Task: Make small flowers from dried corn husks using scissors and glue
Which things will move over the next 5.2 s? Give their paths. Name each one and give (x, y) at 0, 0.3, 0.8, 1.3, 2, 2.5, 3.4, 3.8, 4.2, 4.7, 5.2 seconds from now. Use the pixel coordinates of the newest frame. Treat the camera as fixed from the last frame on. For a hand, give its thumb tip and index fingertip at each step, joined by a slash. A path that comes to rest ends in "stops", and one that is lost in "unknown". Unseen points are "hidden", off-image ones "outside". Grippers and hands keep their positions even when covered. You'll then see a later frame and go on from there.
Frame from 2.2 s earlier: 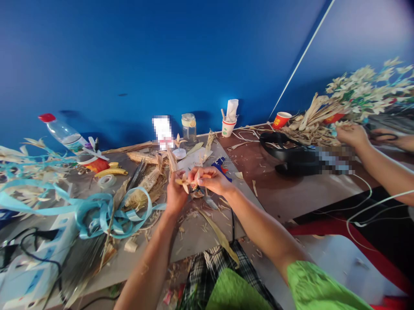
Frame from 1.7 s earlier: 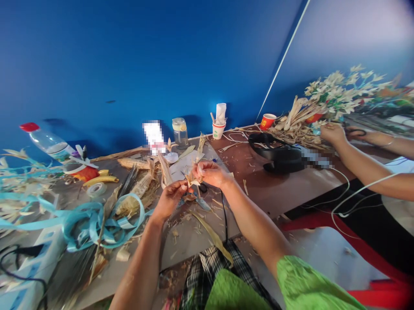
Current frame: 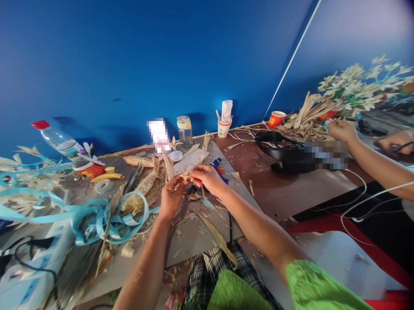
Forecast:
corn husk flower: (186, 175) (185, 179) (185, 177) (185, 178) (186, 177) (179, 178) (179, 176) (175, 177) (170, 177) stops
blue hot glue gun: (218, 167) (218, 167) (218, 167) (218, 167) (218, 167) (218, 167) (213, 168) (236, 155) (214, 155) (209, 166) (207, 171)
left hand: (189, 182)/(188, 178) (191, 184)/(190, 179) (187, 182)/(187, 179) (189, 184)/(189, 180) (186, 184)/(185, 182) (184, 181)/(181, 180) (182, 182)/(181, 181) (180, 181)/(178, 179) (177, 180)/(175, 178) stops
right hand: (189, 172)/(192, 177) (188, 174)/(189, 177) (189, 173)/(192, 177) (188, 175)/(191, 178) (199, 165)/(197, 164) (209, 161)/(215, 154) (221, 171)/(222, 166) (233, 156)/(222, 149) (214, 159)/(209, 161) (204, 176)/(204, 181) (200, 181)/(201, 184)

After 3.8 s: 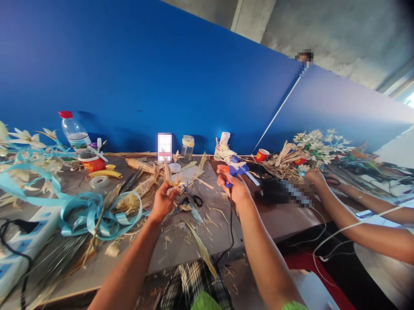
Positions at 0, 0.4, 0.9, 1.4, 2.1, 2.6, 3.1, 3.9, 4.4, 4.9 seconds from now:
blue hot glue gun: (237, 169) (223, 165) (217, 172) (213, 177) (215, 175) (215, 176) (217, 176) (218, 175) (216, 173) (213, 177)
right hand: (230, 175)/(221, 168) (214, 174)/(209, 175) (204, 187)/(201, 192) (198, 191)/(197, 195) (198, 190)/(202, 195) (197, 191)/(200, 196) (197, 190)/(200, 196) (198, 190)/(200, 195) (206, 181)/(211, 179) (203, 181)/(199, 178)

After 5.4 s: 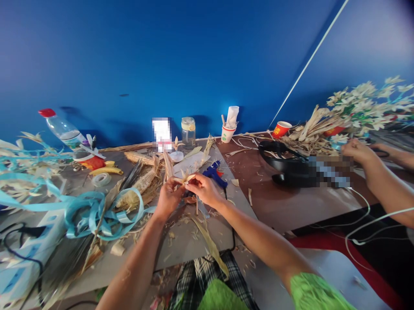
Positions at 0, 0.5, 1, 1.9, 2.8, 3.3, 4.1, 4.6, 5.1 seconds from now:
corn husk flower: (184, 181) (191, 176) (192, 176) (191, 175) (188, 183) (190, 181) (196, 186) (187, 181) (179, 175)
left hand: (187, 186)/(184, 184) (188, 184)/(189, 183) (189, 186)/(191, 183) (186, 184)/(188, 184) (188, 190)/(190, 188) (187, 189)/(189, 190) (193, 193)/(194, 191) (186, 188)/(185, 186) (180, 182)/(182, 182)
right hand: (186, 185)/(187, 184) (190, 181)/(192, 183) (193, 181)/(193, 184) (191, 182)/(191, 183) (188, 187)/(191, 190) (202, 174)/(194, 175) (198, 179)/(199, 184) (204, 168)/(198, 177) (204, 168)/(200, 174)

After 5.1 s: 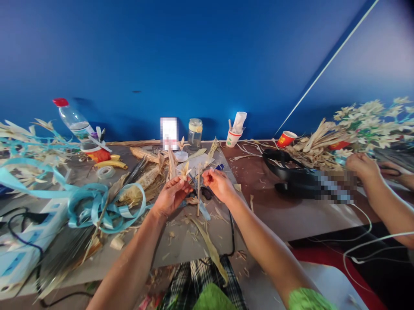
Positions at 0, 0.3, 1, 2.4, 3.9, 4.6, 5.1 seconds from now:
corn husk flower: (185, 174) (184, 174) (166, 167) (164, 172) (186, 175) (192, 181) (179, 175)
short light blue ribbon strip: (204, 211) (204, 211) (204, 211) hidden (196, 167) (199, 168) (192, 178)
left hand: (185, 181)/(187, 182) (184, 182)/(186, 183) (168, 173)/(170, 174) (169, 176)/(171, 178) (186, 182)/(185, 184) (190, 189)/(192, 189) (181, 180)/(184, 182)
right hand: (210, 169)/(205, 175) (210, 170)/(205, 175) (209, 170)/(206, 169) (186, 200)/(186, 203) (203, 162)/(203, 157) (208, 161)/(207, 156) (201, 167)/(204, 162)

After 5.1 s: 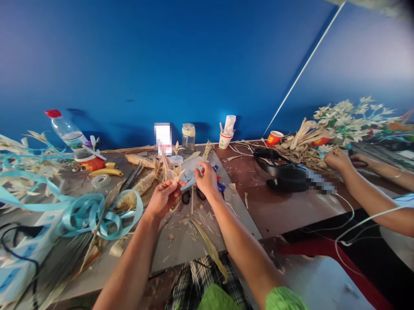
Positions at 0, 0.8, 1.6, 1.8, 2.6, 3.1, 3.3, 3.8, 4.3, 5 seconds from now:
short light blue ribbon strip: (188, 180) (186, 183) (190, 186) (190, 186) (186, 188) (184, 189) (184, 190) (182, 190) (183, 187) (186, 190)
left hand: (178, 182)/(180, 184) (178, 186)/(182, 188) (176, 182)/(176, 183) (180, 183)/(179, 184) (182, 182)/(180, 182) (179, 182)/(178, 177) (178, 181)/(177, 177) (178, 181)/(176, 177) (180, 183)/(178, 178) (184, 186)/(181, 171)
right hand: (196, 169)/(198, 164) (186, 181)/(187, 188) (197, 167)/(201, 164) (193, 169)/(196, 166) (184, 176)/(185, 171) (183, 176)/(183, 173) (181, 177)/(183, 174) (180, 179)/(182, 180) (181, 181)/(181, 181) (183, 181)/(185, 183)

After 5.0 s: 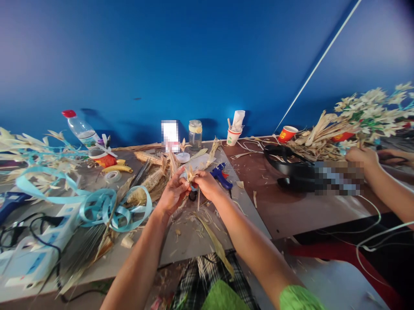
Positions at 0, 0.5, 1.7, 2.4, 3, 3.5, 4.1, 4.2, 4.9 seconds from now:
corn husk flower: (190, 174) (188, 173) (188, 172) (185, 173) (186, 172) (184, 173) (178, 172) stops
short light blue ribbon strip: (193, 187) (191, 186) (191, 187) (187, 189) (187, 189) (187, 189) (187, 187) (187, 188) (188, 180)
left hand: (190, 183)/(187, 169) (187, 181)/(185, 173) (189, 180)/(187, 172) (185, 177)/(184, 176) (185, 177)/(184, 176) (188, 179)/(187, 177) (180, 177)/(178, 178) (179, 176)/(177, 179) (183, 177)/(181, 179)
right hand: (190, 178)/(191, 180) (188, 178)/(188, 180) (190, 178)/(188, 181) (187, 178)/(187, 181) (188, 176)/(188, 179) (187, 177)/(187, 180) (188, 174)/(189, 173) (195, 168)/(195, 166) (216, 183)/(222, 176)

